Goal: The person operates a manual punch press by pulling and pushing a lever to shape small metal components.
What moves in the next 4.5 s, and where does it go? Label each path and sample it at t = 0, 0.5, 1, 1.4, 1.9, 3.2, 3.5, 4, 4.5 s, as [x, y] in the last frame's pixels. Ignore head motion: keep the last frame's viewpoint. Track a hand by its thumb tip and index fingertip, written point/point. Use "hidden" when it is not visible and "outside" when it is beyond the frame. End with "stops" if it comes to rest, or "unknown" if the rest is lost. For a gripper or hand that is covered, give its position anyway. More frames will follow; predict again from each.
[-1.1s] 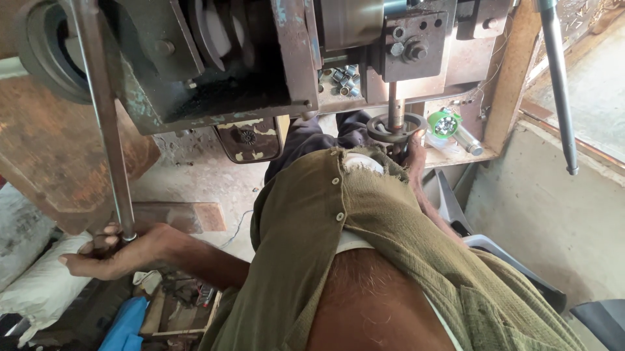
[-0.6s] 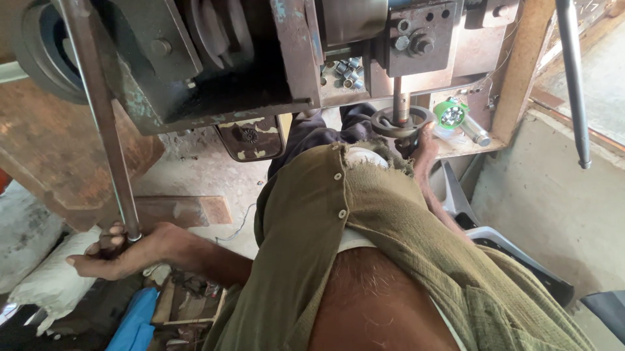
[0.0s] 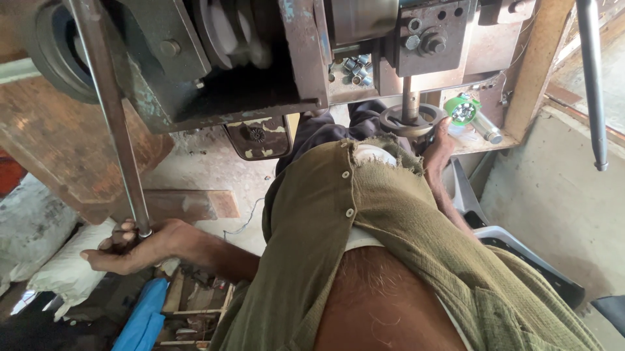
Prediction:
long steel lever: [112, 110] [111, 109] [112, 109] [113, 107] [127, 107] [106, 100] [108, 101] [110, 104] [112, 104]
left hand: [85, 258]/[114, 249] [85, 258]/[115, 249] [87, 259]/[115, 248] [84, 256]/[108, 242] [115, 244]/[107, 243] [81, 255]/[99, 235] [76, 254]/[103, 239] [82, 256]/[111, 242] [85, 255]/[112, 241]
right hand: [451, 120]/[426, 137] [454, 117]/[425, 127] [430, 124]/[416, 130] [422, 135]/[412, 133] [410, 140]/[400, 139] [411, 137]/[404, 132] [381, 132]/[387, 110] [426, 121]/[422, 115] [423, 125]/[407, 136]

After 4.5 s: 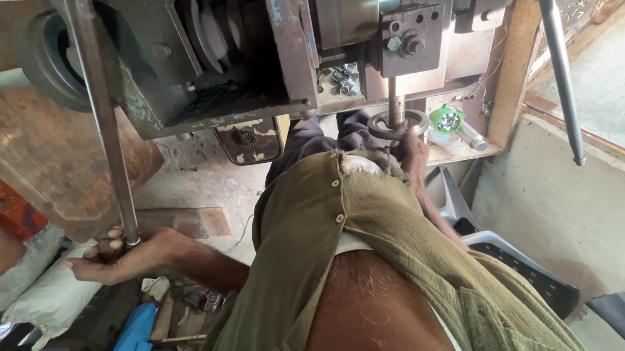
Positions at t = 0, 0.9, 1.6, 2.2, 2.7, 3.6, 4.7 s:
long steel lever: [104, 116] [107, 121] [109, 120] [129, 121] [110, 119] [110, 123] [128, 122]
left hand: [72, 267]/[101, 253] [76, 270]/[103, 256] [87, 265]/[88, 249] [100, 264]/[120, 247] [86, 252]/[85, 250] [77, 271]/[100, 253] [97, 262]/[120, 248]
right hand: [410, 134]/[395, 145] [451, 126]/[424, 137] [381, 128]/[379, 129] [394, 125]/[386, 126] [397, 135]/[395, 130] [447, 119]/[423, 132] [394, 126]/[388, 123]

